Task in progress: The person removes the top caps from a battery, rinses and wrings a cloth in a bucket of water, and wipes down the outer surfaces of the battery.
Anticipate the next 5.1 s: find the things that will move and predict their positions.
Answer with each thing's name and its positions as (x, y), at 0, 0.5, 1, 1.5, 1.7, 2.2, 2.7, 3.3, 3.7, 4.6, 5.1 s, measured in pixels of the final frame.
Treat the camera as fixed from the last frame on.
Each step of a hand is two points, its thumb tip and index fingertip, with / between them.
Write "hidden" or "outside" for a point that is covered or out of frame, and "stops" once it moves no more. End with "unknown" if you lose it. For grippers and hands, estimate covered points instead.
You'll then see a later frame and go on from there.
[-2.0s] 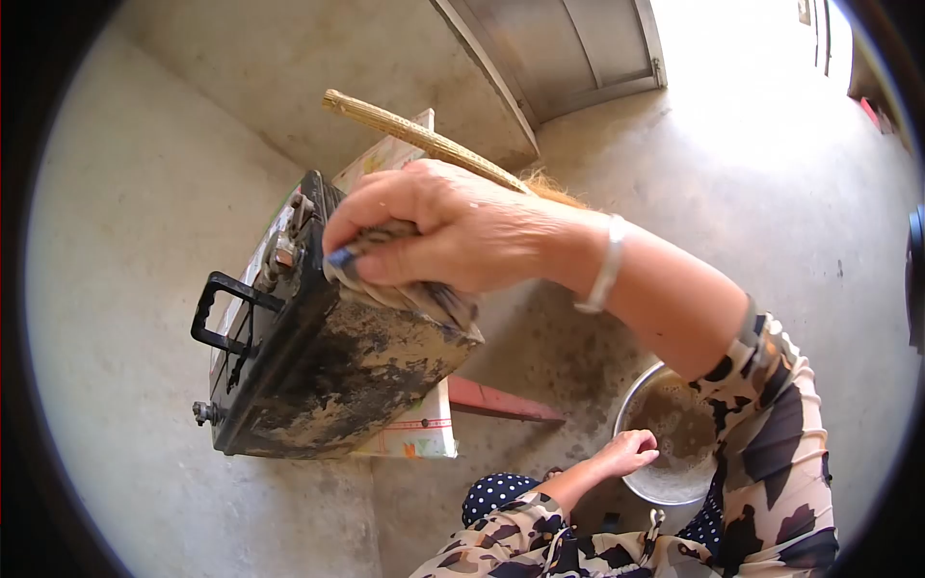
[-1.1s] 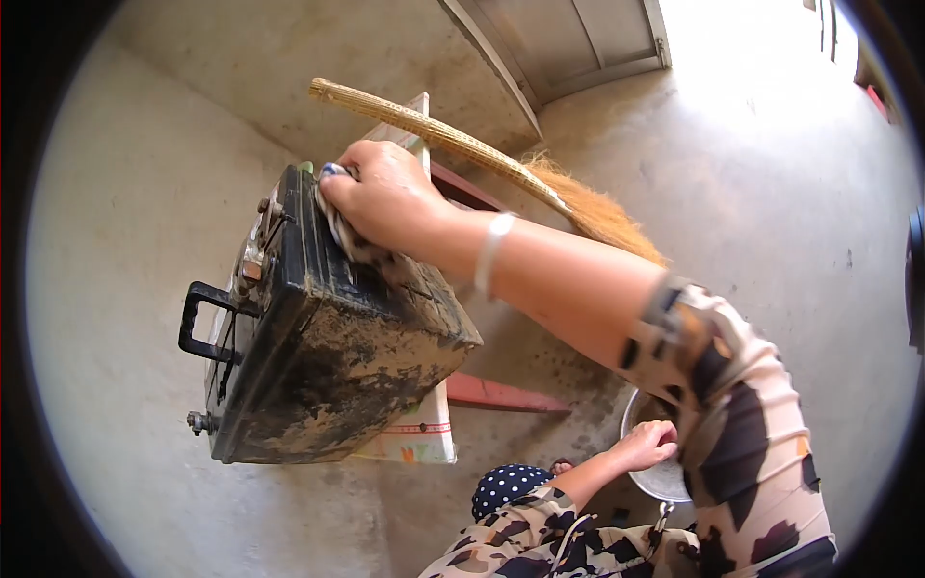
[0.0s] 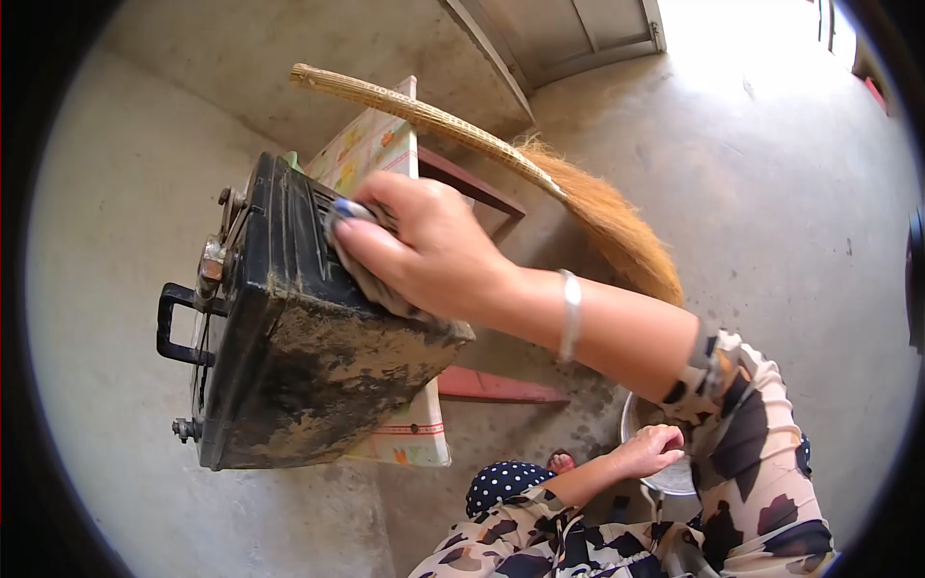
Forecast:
dirty striped cloth rag: (369, 267) (422, 293) (409, 290) (426, 276) (376, 229) (422, 277) (411, 277) (440, 268) (403, 226) (466, 291) (465, 315)
right hand: (349, 216)/(356, 216) (410, 257)/(413, 251) (384, 248)/(381, 232) (409, 260)/(407, 239) (386, 217)/(388, 204) (412, 245)/(416, 238) (414, 273)/(415, 250) (436, 260)/(426, 243) (399, 214)/(397, 204) (466, 284)/(451, 267) (462, 312)/(451, 290)

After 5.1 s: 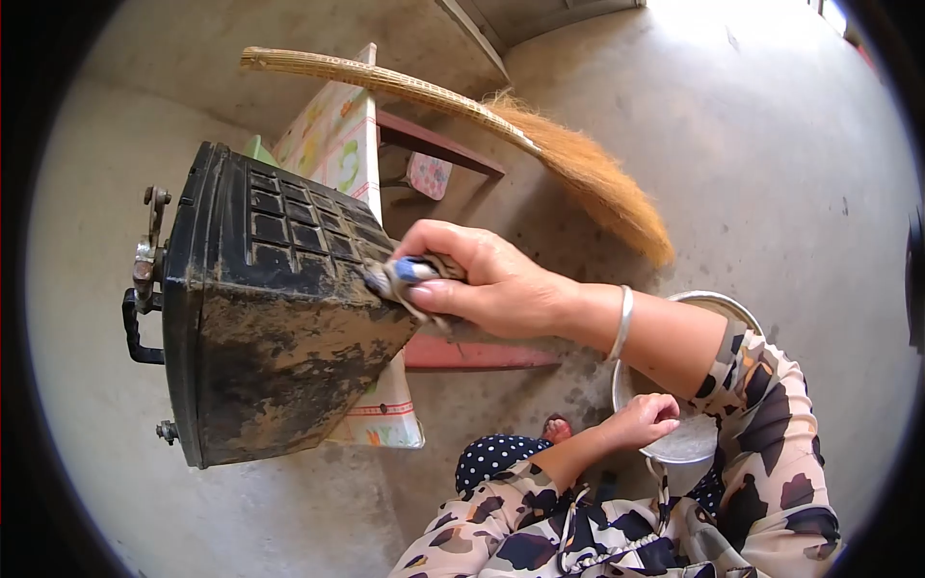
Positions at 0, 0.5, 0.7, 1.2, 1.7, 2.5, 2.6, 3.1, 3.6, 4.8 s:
dirty striped cloth rag: (409, 286) (393, 276) (371, 246) (377, 231) (412, 264) (308, 264) (401, 294) (365, 270) (677, 363) (672, 404)
left hand: (674, 423)/(670, 416) (671, 419)/(666, 411) (672, 419)/(667, 411) (677, 418)/(666, 412) (674, 423)/(668, 415) (667, 420)/(663, 411) (671, 420)/(667, 411) (667, 423)/(662, 411) (672, 429)/(669, 418) (674, 351)/(703, 354)
right hand: (404, 283)/(393, 260) (406, 280)/(385, 256) (379, 252)/(358, 222) (374, 227)/(360, 209) (414, 254)/(394, 237) (337, 270)/(293, 243) (423, 297)/(390, 276) (380, 277)/(353, 258) (673, 369)/(668, 363) (674, 398)/(682, 393)

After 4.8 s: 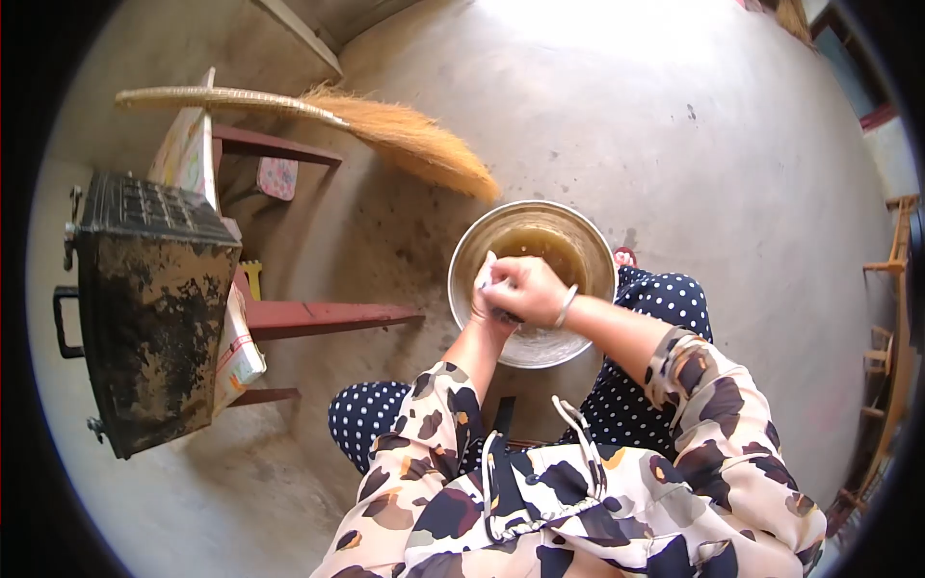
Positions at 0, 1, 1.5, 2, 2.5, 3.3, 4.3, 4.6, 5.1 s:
dirty striped cloth rag: (500, 301) (481, 231) (132, 203) (152, 163) (131, 169) (189, 195) (214, 200) (164, 160) (171, 179)
left hand: (489, 255)/(525, 253) (506, 301)/(497, 288) (498, 312)/(493, 301) (508, 297)/(507, 278) (496, 299)/(492, 293) (503, 292)/(501, 290) (509, 301)/(508, 292) stops
right hand: (489, 288)/(500, 285) (472, 211)/(470, 197) (151, 219)/(134, 201) (154, 176)/(153, 158) (131, 182)/(127, 164) (194, 203)/(178, 191) (218, 205)/(201, 201) (165, 171)/(159, 162) (173, 193)/(162, 183)

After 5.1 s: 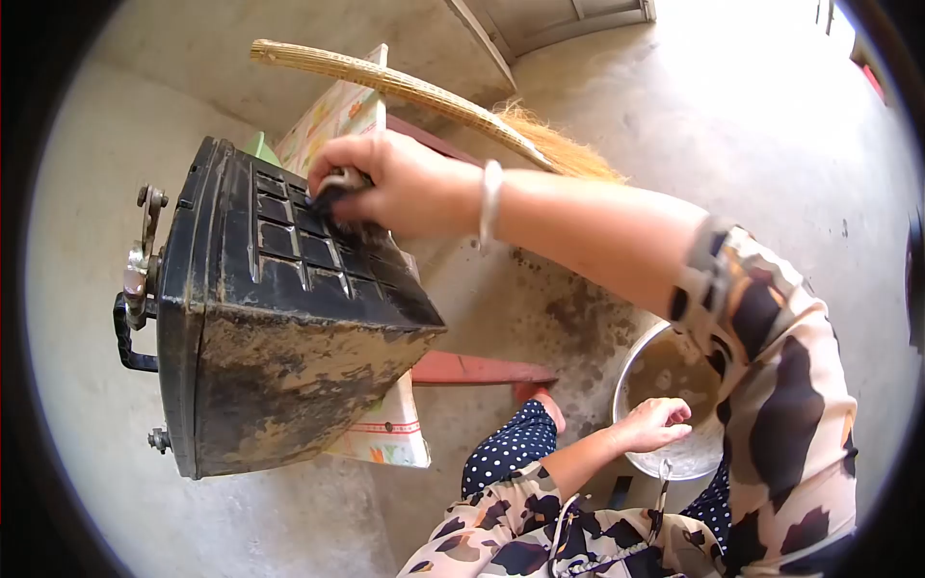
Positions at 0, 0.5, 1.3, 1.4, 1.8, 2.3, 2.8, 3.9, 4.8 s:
dirty striped cloth rag: (340, 195) (356, 186) (426, 274) (431, 275) (357, 257) (296, 184) (241, 225) (359, 386) (668, 397)
left hand: (688, 431)/(684, 418) (679, 432)/(679, 421) (691, 434)/(688, 424) (690, 436)/(688, 426) (689, 436)/(686, 424) (696, 433)/(693, 420) (693, 441)/(690, 428) (693, 448)/(691, 434) (664, 457)/(663, 445)
right hand: (342, 218)/(323, 196) (354, 202)/(343, 181) (427, 292)/(410, 275) (429, 287)/(410, 269) (364, 282)/(341, 259) (301, 226)/(283, 197) (266, 258)/(240, 239) (405, 361)/(349, 395) (676, 391)/(680, 387)

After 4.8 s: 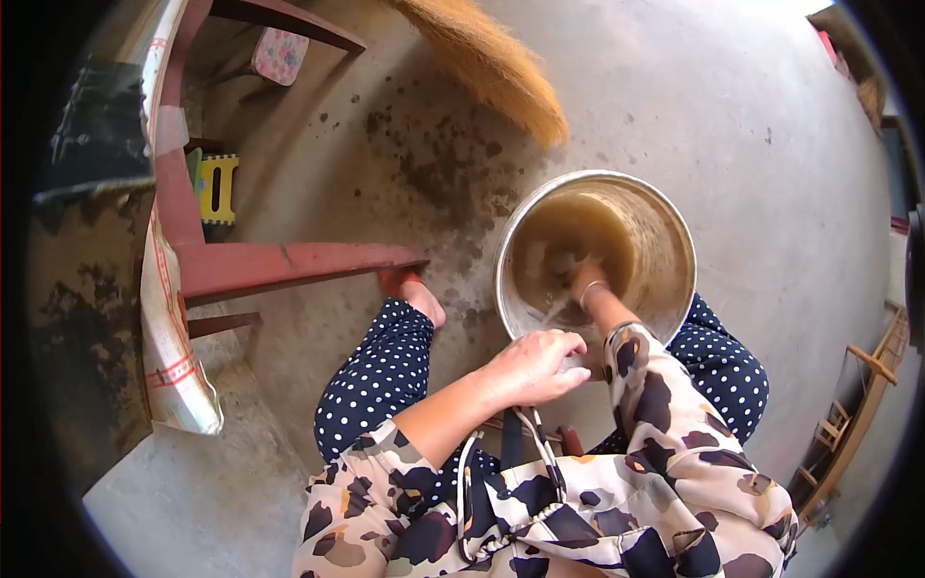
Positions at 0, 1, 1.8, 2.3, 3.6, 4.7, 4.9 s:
dirty striped cloth rag: (569, 275) (542, 288) (576, 283) (584, 296) (571, 272) (515, 356) (497, 352)
left hand: (583, 373)/(578, 352) (554, 253)/(574, 262) (564, 262)/(558, 258) (577, 254)/(593, 267) (582, 287)/(611, 289) (527, 395)/(531, 378) (467, 394)/(470, 376)
right hand: (579, 267)/(583, 262) (537, 289)/(547, 289) (578, 250)/(581, 258) (583, 350)/(591, 333) (571, 240)/(576, 256) (520, 364)/(518, 284) (478, 358)/(482, 274)

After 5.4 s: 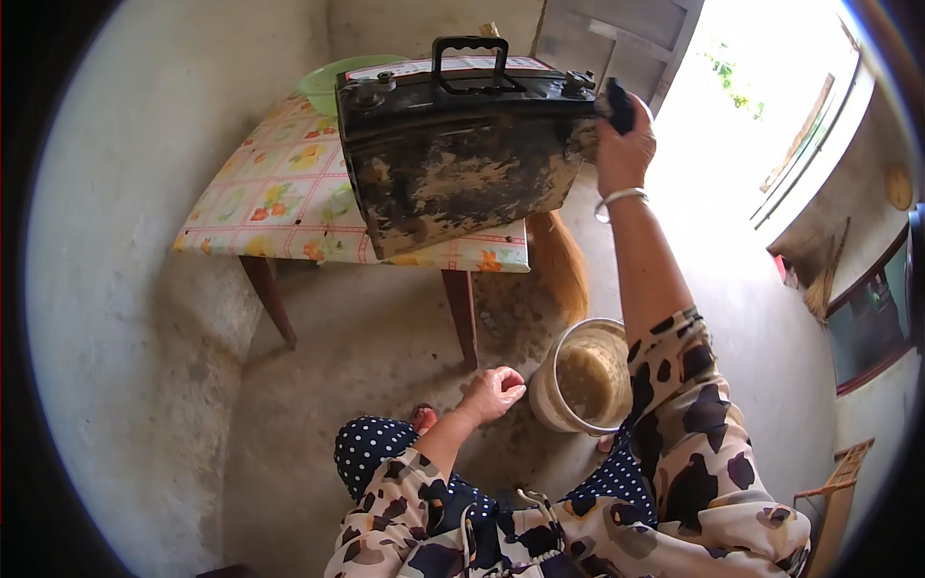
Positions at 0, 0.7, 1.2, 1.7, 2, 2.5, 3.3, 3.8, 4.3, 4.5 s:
dirty striped cloth rag: (610, 113) (530, 118) (556, 126) (570, 131) (615, 158) (463, 138) (352, 154) (496, 177) (378, 165) (389, 172)
left hand: (522, 389)/(519, 383) (523, 399)/(517, 394) (521, 403)/(514, 398) (518, 407)/(511, 403) (521, 403)/(515, 398) (522, 407)/(515, 401) (527, 409)/(521, 403) (522, 403)/(515, 397) stops
right hand: (600, 119)/(621, 95) (542, 139)/(528, 108) (567, 147)/(551, 107) (580, 133)/(576, 105) (622, 146)/(621, 125) (491, 138)/(476, 108) (380, 147)/(354, 134) (519, 170)/(509, 156) (418, 150)/(376, 115) (425, 153)/(399, 131)

